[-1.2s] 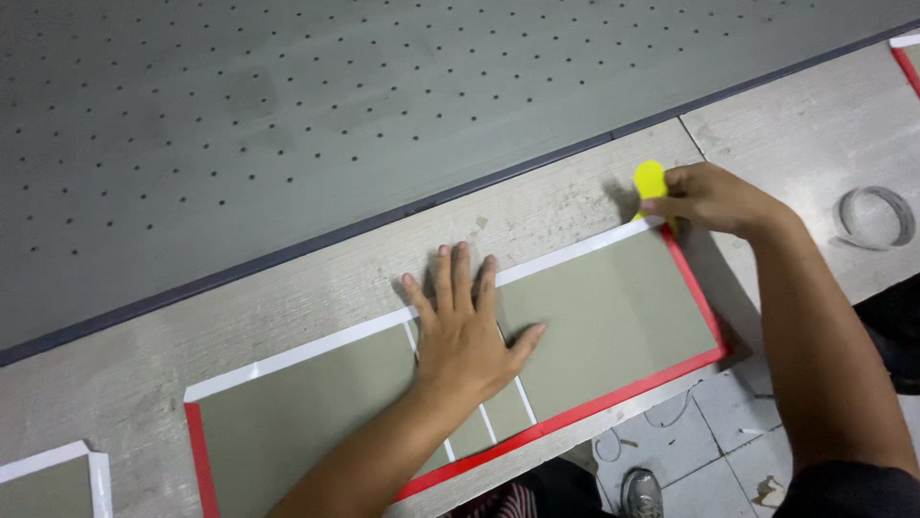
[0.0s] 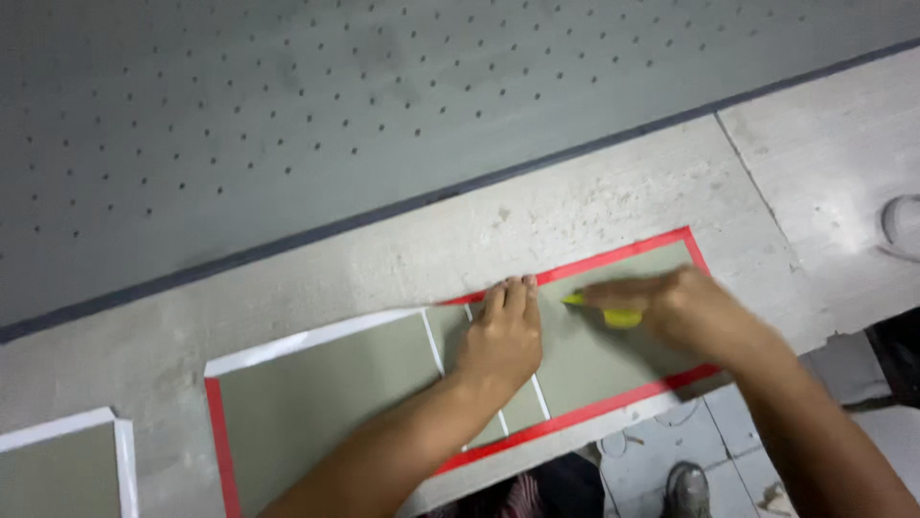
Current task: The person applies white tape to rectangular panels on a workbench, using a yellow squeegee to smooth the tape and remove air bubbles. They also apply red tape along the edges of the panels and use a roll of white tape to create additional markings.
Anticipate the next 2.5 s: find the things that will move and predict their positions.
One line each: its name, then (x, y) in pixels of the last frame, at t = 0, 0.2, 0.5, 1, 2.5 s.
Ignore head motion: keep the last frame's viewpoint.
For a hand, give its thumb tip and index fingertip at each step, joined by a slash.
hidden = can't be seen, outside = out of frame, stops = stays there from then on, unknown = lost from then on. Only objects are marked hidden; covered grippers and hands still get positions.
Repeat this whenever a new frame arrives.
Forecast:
yellow plastic squeegee: (612, 309) (581, 313) (586, 332) (527, 301) (422, 314)
left hand: (528, 312)/(529, 285) (524, 312)/(527, 286) (494, 338)/(469, 280) (428, 347)/(433, 312) (353, 389)/(358, 339)
right hand: (634, 302)/(581, 299) (601, 315)/(559, 312) (590, 341)/(564, 332) (551, 304)/(506, 300) (457, 336)/(434, 335)

